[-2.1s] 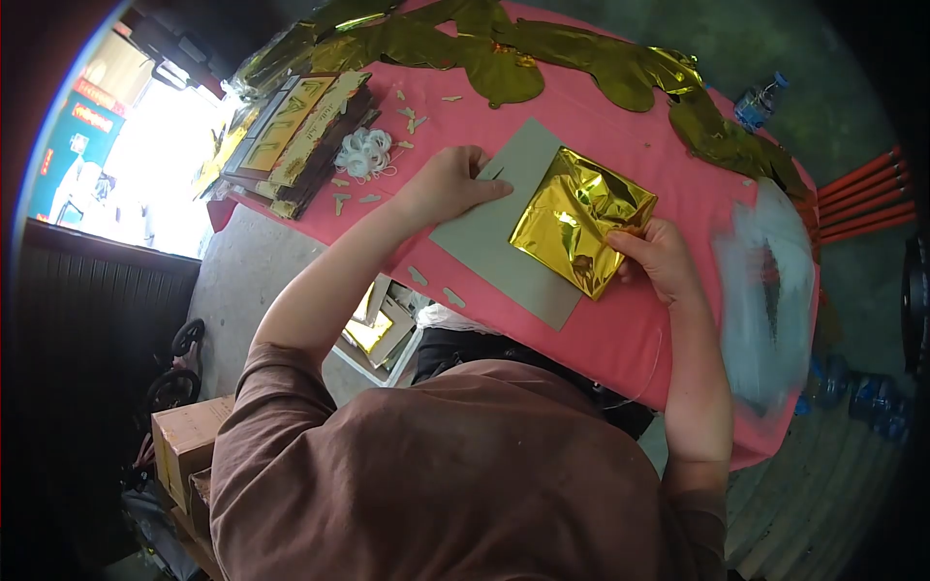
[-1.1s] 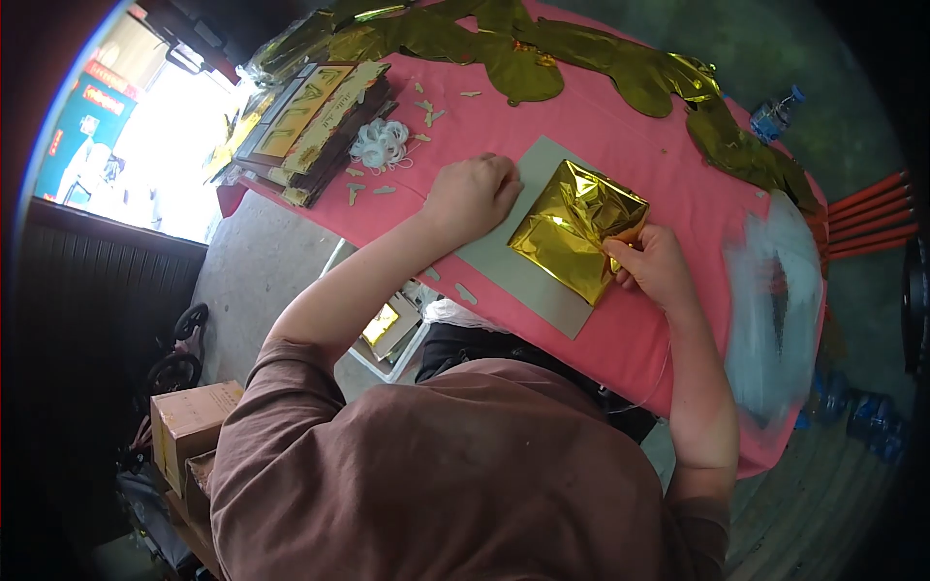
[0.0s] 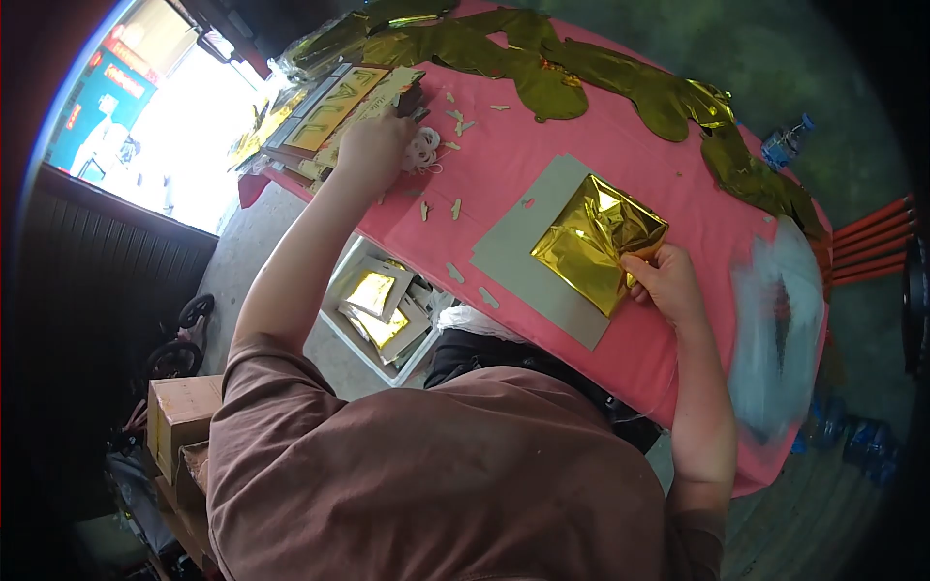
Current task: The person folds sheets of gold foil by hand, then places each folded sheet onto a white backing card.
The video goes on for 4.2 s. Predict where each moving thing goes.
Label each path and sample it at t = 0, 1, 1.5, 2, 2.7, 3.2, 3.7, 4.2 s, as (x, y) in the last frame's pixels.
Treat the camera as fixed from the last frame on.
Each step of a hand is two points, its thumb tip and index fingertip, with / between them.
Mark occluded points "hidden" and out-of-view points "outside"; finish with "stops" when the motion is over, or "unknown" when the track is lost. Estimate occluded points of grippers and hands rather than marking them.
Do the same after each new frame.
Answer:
folded gold foil sheet: (600, 243) (663, 223) (602, 245) (601, 246) (594, 242) (613, 252) (642, 263) hidden
left hand: (394, 147)/(402, 133) (544, 214)/(552, 199) (572, 246)/(590, 221) (583, 280)/(606, 247) (573, 278)/(603, 244) (586, 287)/(617, 252) (631, 309)/(656, 270) (604, 204)/(615, 182)
right hand: (623, 256)/(623, 260) (684, 247)/(681, 245) (613, 251)/(612, 255) (643, 254)/(657, 229) (586, 309)/(631, 223) (640, 304)/(672, 238) (648, 272)/(667, 235) unknown

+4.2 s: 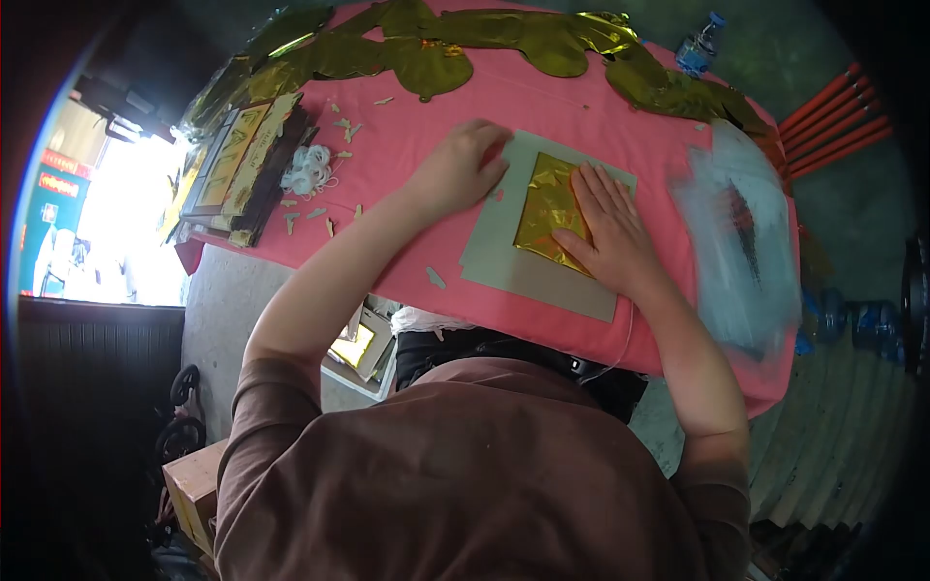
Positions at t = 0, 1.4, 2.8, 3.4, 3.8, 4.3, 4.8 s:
folded gold foil sheet: hidden hidden (558, 211) (558, 211) (564, 209) (563, 174) (559, 238)
second grey backing card: (543, 225) (544, 223) (490, 187) (244, 162) (235, 161) stops
left hand: (503, 161)/(510, 135) (509, 159)/(504, 165) (481, 127)/(463, 142) (209, 141)/(207, 143) (424, 92)/(430, 74) (708, 232)/(719, 235) (692, 210)/(702, 204)

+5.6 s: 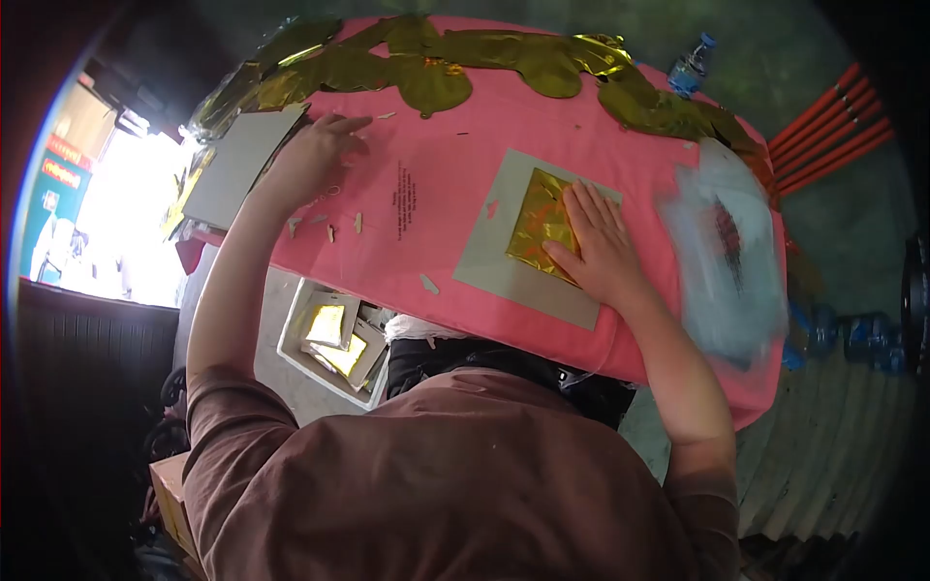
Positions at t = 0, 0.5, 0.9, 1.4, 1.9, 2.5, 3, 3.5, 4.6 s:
clear printed plastic bag: (400, 196) (396, 178) (396, 178) (396, 178) (396, 178) (415, 193) (420, 191) (425, 195) (428, 198)
left hand: (343, 163)/(356, 153) (435, 253)/(442, 235) (500, 164)/(494, 150) (517, 169)/(503, 170) (510, 213)/(499, 185) (481, 197)/(467, 175) (476, 186)/(478, 173) (483, 209)/(482, 196) (479, 219)/(475, 212)

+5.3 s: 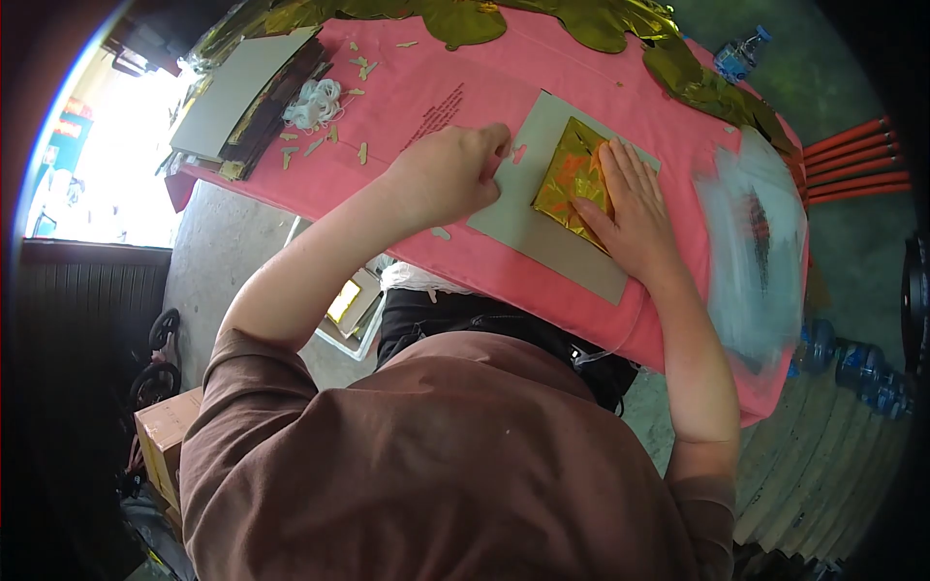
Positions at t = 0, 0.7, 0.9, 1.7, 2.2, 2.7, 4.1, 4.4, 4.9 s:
folded gold foil sheet: hidden hidden hidden (580, 182) (590, 184) (598, 190) (599, 190) (597, 192) (587, 191)
clear printed plastic bag: (455, 125) (460, 120) (466, 135) (489, 133) (496, 139) (495, 139) (499, 145) stops
left hand: (482, 182)/(495, 156) (500, 182)/(501, 157) (510, 186)/(514, 162) (548, 172)/(555, 156) (548, 182)/(559, 171) (548, 182)/(559, 165) (563, 160)/(555, 150) (562, 162)/(559, 153) (562, 141)/(563, 124)

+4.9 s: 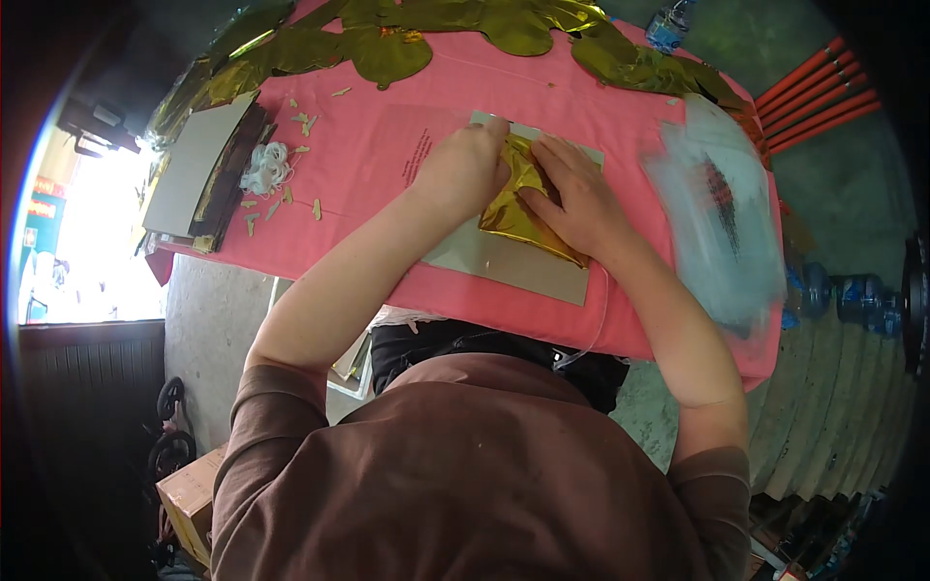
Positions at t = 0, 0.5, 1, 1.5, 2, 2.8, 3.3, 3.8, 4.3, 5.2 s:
folded gold foil sheet: (533, 200) (530, 199) (530, 199) (536, 202) (542, 200) (543, 196) (541, 200) (483, 202) (465, 200) (474, 203)
grey backing card: (513, 209) (514, 208) (515, 208) (517, 209) (516, 210) (519, 209) (514, 211) (468, 209) (453, 203) (455, 205)
clear printed plastic bag: (442, 173) (442, 172) (445, 172) (450, 177) (451, 182) (454, 182) (457, 190) (455, 202) stops
left hand: (498, 158)/(497, 140) (495, 152)/(490, 138) (502, 145)/(488, 142) (514, 202)/(512, 165) (513, 202)/(511, 168) (516, 208)/(506, 149) (532, 224)/(514, 157) (529, 228)/(525, 170) (516, 229)/(510, 169) (508, 237)/(509, 175)
right hand: (527, 193)/(537, 146) (528, 192)/(537, 147) (526, 193)/(536, 148) (536, 181)/(541, 139) (581, 160)/(582, 146) (589, 263)/(592, 168) (581, 265)/(586, 169) (535, 271)/(551, 172) (509, 265)/(537, 171) (553, 230)/(540, 208)

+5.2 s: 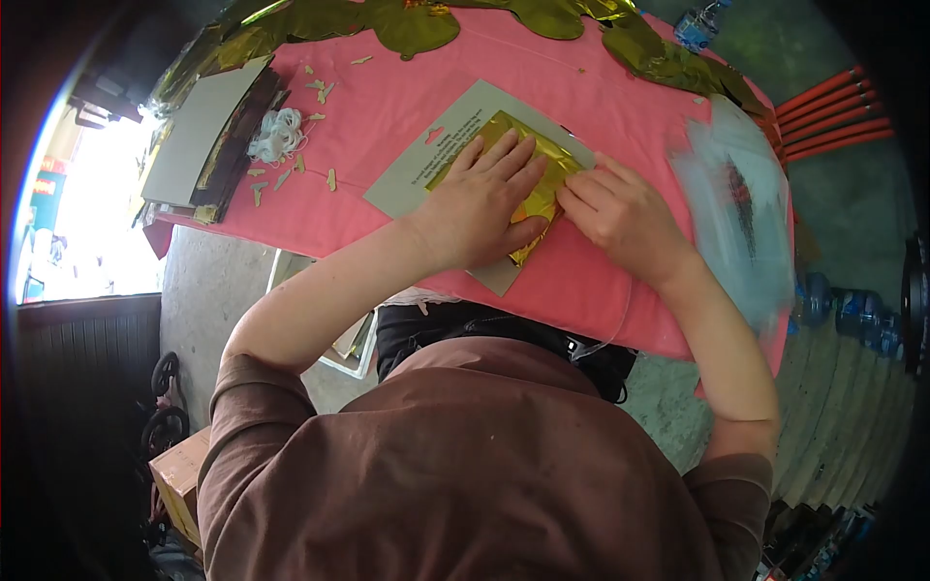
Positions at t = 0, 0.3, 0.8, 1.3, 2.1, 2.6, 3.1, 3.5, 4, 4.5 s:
folded gold foil sheet: (503, 183) (502, 182) (485, 160) (498, 160) (484, 154) (463, 142) (485, 144) (495, 144) (478, 144) (481, 138)
grey backing card: (485, 183) (483, 180) (471, 159) (479, 155) (470, 153) (456, 146) (483, 146) (494, 149) (473, 147) (470, 152)
clear printed plastic bag: (481, 180) (480, 178) (468, 157) (479, 155) (470, 150) (455, 143) (482, 144) (492, 146) (473, 144) (470, 149)
left hand: (536, 220)/(541, 157) (538, 217)/(542, 156) (532, 222)/(540, 157) (497, 219)/(531, 158) (500, 279)/(521, 243) (491, 261)/(515, 239) (492, 261)/(517, 243) (496, 258)/(517, 241) (492, 261)/(511, 245) (493, 185)/(493, 154)
right hand: (583, 217)/(571, 193) (582, 221)/(566, 198) (563, 213)/(551, 190) (593, 186)/(591, 166) (544, 201)/(545, 191) (525, 188)/(535, 190) (703, 207)/(708, 204) (747, 178)/(758, 181) (761, 203)/(770, 204) (626, 230)/(635, 233)

